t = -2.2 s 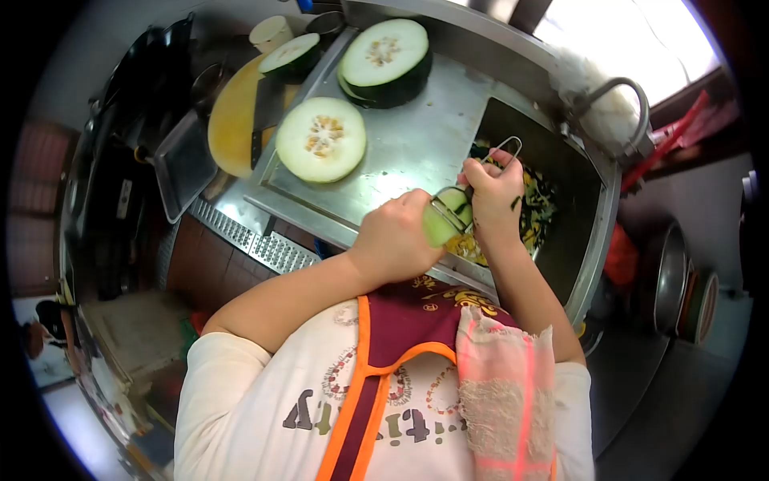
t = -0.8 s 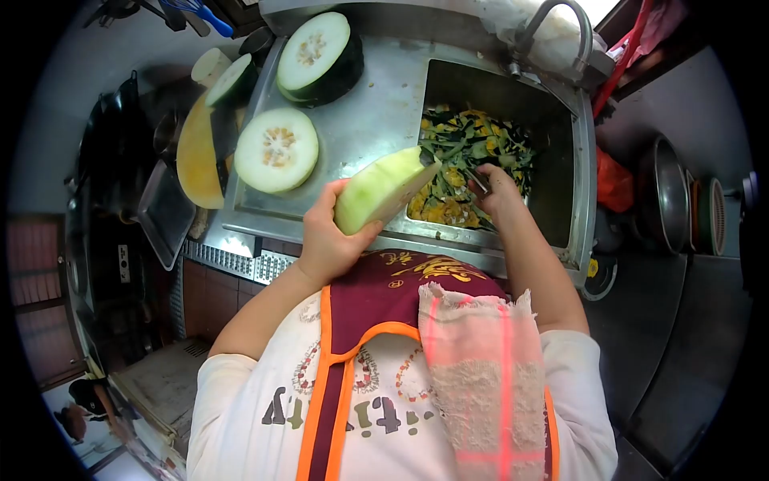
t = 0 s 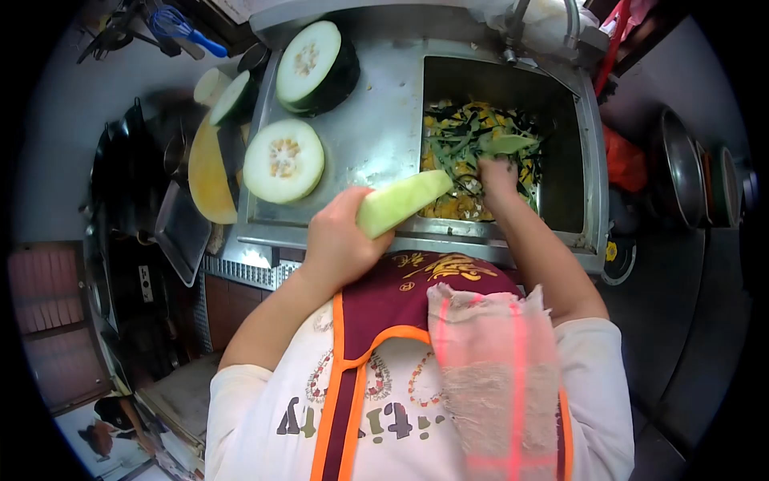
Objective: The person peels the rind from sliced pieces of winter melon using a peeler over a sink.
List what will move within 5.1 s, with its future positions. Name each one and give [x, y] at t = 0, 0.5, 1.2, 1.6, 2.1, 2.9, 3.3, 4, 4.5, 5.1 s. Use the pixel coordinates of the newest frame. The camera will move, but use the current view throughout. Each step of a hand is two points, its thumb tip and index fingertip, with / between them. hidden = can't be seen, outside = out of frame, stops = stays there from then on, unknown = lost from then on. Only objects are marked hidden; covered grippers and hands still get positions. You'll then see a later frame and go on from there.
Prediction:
metal Y-shaped peeler: [472, 184] [478, 184] [487, 200] [484, 206] [485, 200] [481, 198] [488, 180] [416, 140] [483, 156] [453, 142]
round winter melon slice: [402, 201] [388, 201] [275, 143] [275, 142] [267, 144] stops
thick winter melon slice: [312, 65] [312, 65] [312, 65] [312, 65] [311, 61] [334, 39] [372, 124] [402, 163] [421, 177] [434, 188]
left hand: [388, 227]/[374, 197] [367, 224]/[353, 198] [241, 166]/[239, 163] [251, 150]/[219, 149] [331, 96]/[309, 66] [342, 65]/[317, 33] [346, 112]/[331, 89] [400, 206]/[377, 152] [403, 218]/[389, 164] [428, 222]/[412, 172]
right hand: [479, 149]/[487, 147] [478, 155]/[478, 158] [483, 172]/[486, 178] [477, 177]/[481, 183] [476, 173]/[477, 178] [475, 172]/[476, 177] [488, 145]/[490, 152] [406, 103]/[432, 93] [485, 130]/[487, 135] [450, 113]/[463, 116]

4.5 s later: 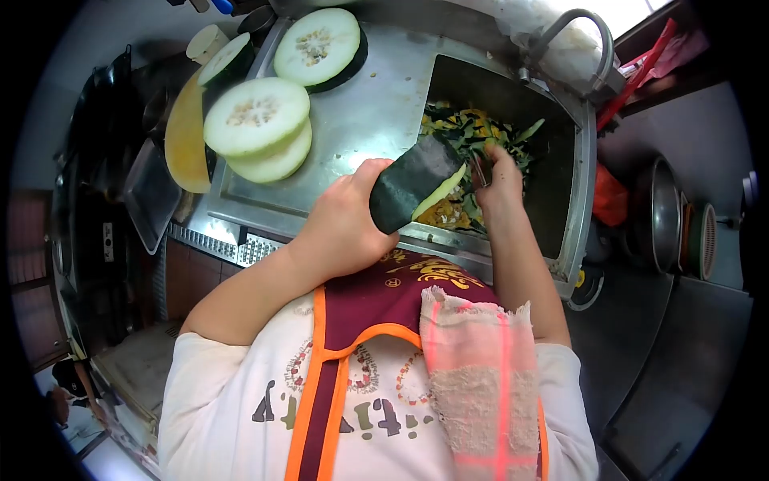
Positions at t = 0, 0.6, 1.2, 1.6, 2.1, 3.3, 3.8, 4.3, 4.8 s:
metal Y-shaped peeler: [478, 170] [457, 153] [454, 163] [483, 179] [458, 163] [449, 153] [472, 194] [469, 193] [438, 165]
thick winter melon slice: [417, 183] [427, 196] [419, 193] [413, 192] [427, 211] [403, 214] [385, 204] [380, 208] [387, 214]
left hand: [395, 226]/[391, 167] [419, 233]/[414, 180] [408, 235]/[400, 182] [397, 238]/[391, 185] [417, 251]/[418, 198] [383, 252]/[385, 199] [364, 256]/[358, 201] [356, 260]/[346, 205] [367, 259]/[363, 207]
right hand: [486, 144]/[486, 149] [463, 124]/[471, 128] [459, 135]/[472, 134] [490, 152]/[489, 153] [464, 141]/[472, 140] [457, 136]/[461, 131] [480, 173]/[478, 173] [471, 169]/[470, 171] [443, 142]/[442, 140]

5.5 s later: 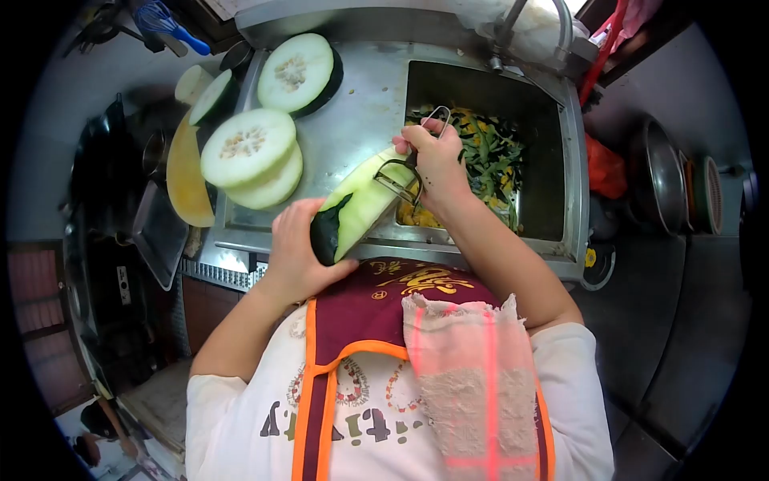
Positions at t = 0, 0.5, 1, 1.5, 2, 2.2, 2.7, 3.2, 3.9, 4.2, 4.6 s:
metal Y-shaped peeler: [411, 159] [415, 155] [437, 142] [450, 161] [393, 173] [393, 171] [445, 147] [394, 165] [444, 156] [452, 181] [397, 157]
thick winter melon slice: [361, 207] [374, 188] [383, 187] [370, 216] [366, 193] [374, 196] [378, 180] [376, 187] [384, 208] [352, 218] [352, 214]
left hand: [349, 256]/[325, 198] [364, 213]/[345, 175] [367, 223]/[347, 184] [351, 251]/[324, 217] [364, 216]/[348, 178] [371, 216]/[355, 184] [368, 211]/[345, 179] [384, 207]/[366, 172] [373, 231]/[361, 196] [336, 249]/[315, 216] [341, 243]/[326, 202]
right hand: [404, 132]/[417, 123] [417, 119]/[432, 113] [441, 115]/[440, 121] [451, 139]/[447, 141] [389, 133]/[406, 125] [394, 132]/[411, 123] [449, 120]/[452, 120] [393, 125]/[419, 108] [443, 123]/[447, 126] [454, 154]/[453, 157] [388, 124]/[399, 123]

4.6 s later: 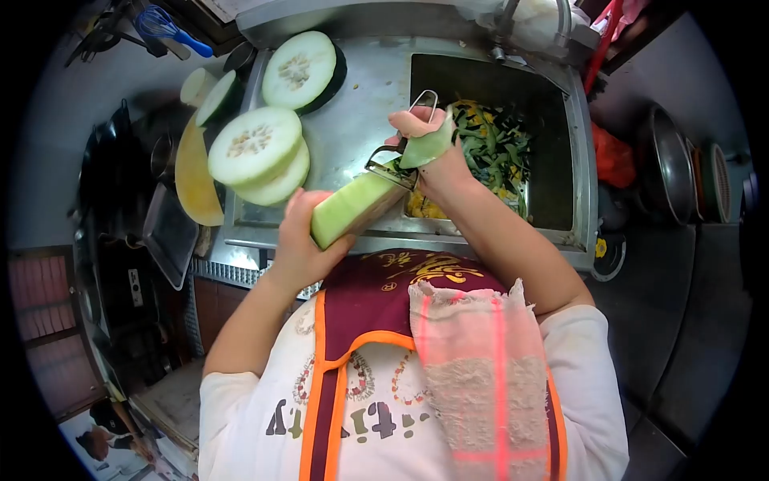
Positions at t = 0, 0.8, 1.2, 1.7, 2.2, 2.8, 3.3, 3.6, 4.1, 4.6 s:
metal Y-shaped peeler: [401, 148] [391, 166] [461, 169] [420, 161] [453, 159] [454, 177] [415, 160] [412, 162] [448, 137] [392, 157]
thick winter melon slice: [358, 206] [367, 204] [367, 202] [384, 205] [384, 194] [375, 199] [394, 182] [385, 184] [388, 184] [377, 191]
left hand: [348, 235]/[332, 195] [367, 217]/[356, 191] [348, 231]/[337, 208] [368, 226]/[366, 203] [355, 224]/[355, 208] [346, 231]/[340, 216] [394, 203]/[378, 174] [376, 204]/[365, 184] [370, 207]/[357, 187] [375, 213]/[362, 175]
right hand: [391, 116]/[402, 114] [394, 122]/[417, 108] [461, 145]/[457, 150] [412, 127]/[426, 120] [452, 132]/[455, 138] [458, 149]/[453, 152] [407, 127]/[414, 127] [409, 129]/[419, 123] [441, 111]/[443, 113] [387, 112]/[413, 108]

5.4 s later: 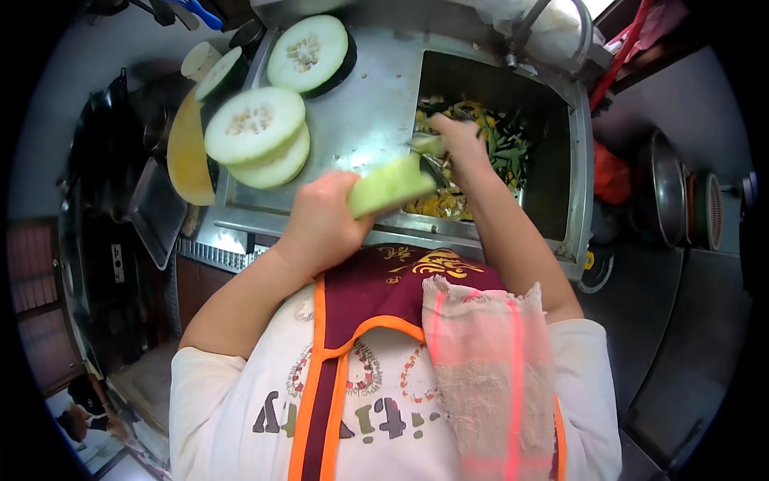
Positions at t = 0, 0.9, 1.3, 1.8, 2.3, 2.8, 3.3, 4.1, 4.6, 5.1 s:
metal Y-shaped peeler: [437, 150] [405, 161] [468, 126] [410, 159] [440, 146] [421, 167] [467, 192] [433, 157] [448, 157] [482, 194]
thick winter melon slice: [390, 185] [387, 184] [388, 192] [397, 187] [406, 191] [398, 194] [393, 201] [398, 205] [404, 203] [337, 163]
left hand: [367, 216]/[362, 187] [383, 212]/[373, 166] [365, 222]/[357, 186] [395, 213]/[380, 175] [388, 229]/[378, 188] [391, 231]/[379, 187] [365, 246]/[358, 202] [376, 244]/[373, 198] [376, 245]/[372, 200] [304, 158]/[302, 145]
right hand: [431, 127]/[429, 126] [401, 125]/[422, 112] [459, 127]/[480, 122] [412, 121]/[432, 115] [443, 135]/[451, 132] [420, 131]/[437, 121] [477, 171]/[472, 172] [433, 123]/[447, 118] [455, 135]/[453, 135] [482, 168]/[483, 172]

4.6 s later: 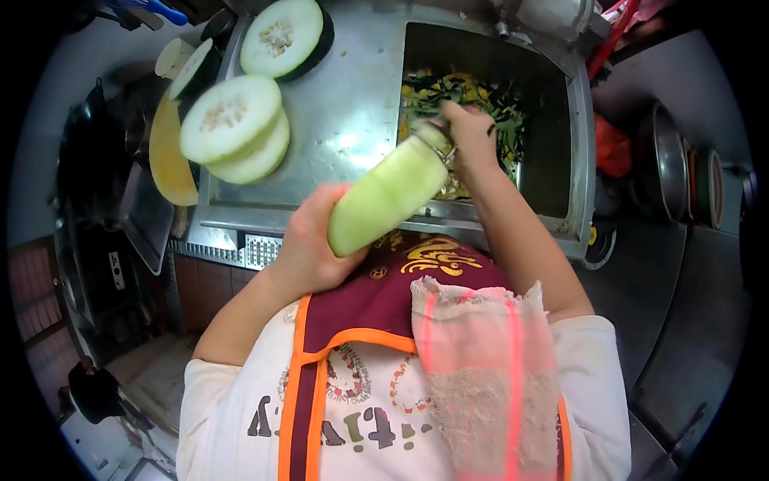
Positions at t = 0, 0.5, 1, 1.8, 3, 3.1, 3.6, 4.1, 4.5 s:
metal Y-shaped peeler: [439, 135] [478, 172] [397, 63] [303, 55] [499, 46] [523, 51] [538, 105] [417, 127] [499, 108]
thick winter melon slice: [388, 195] [317, 154] [324, 156] [332, 148] [333, 105] [339, 74] [272, 34] stops
thin dark-rinded winter melon slice: [285, 37] [285, 37] [285, 37] [292, 38] [451, 88] [466, 82] [468, 123] [379, 180] [385, 155]
left hand: [362, 240]/[354, 192] [277, 151]/[276, 135] [294, 177]/[296, 161] [307, 169]/[306, 159] [302, 118]/[307, 109] [304, 87]/[309, 84] [336, 50]/[347, 34] [328, 197]/[337, 171] [353, 180]/[346, 149]
right hand: [444, 110]/[442, 110] [476, 144]/[477, 148] [391, 79]/[392, 60] [319, 59]/[307, 48] [498, 82]/[475, 71] [516, 103]/[489, 75] [526, 166]/[488, 115] [432, 180]/[418, 158] [481, 61]/[466, 51]

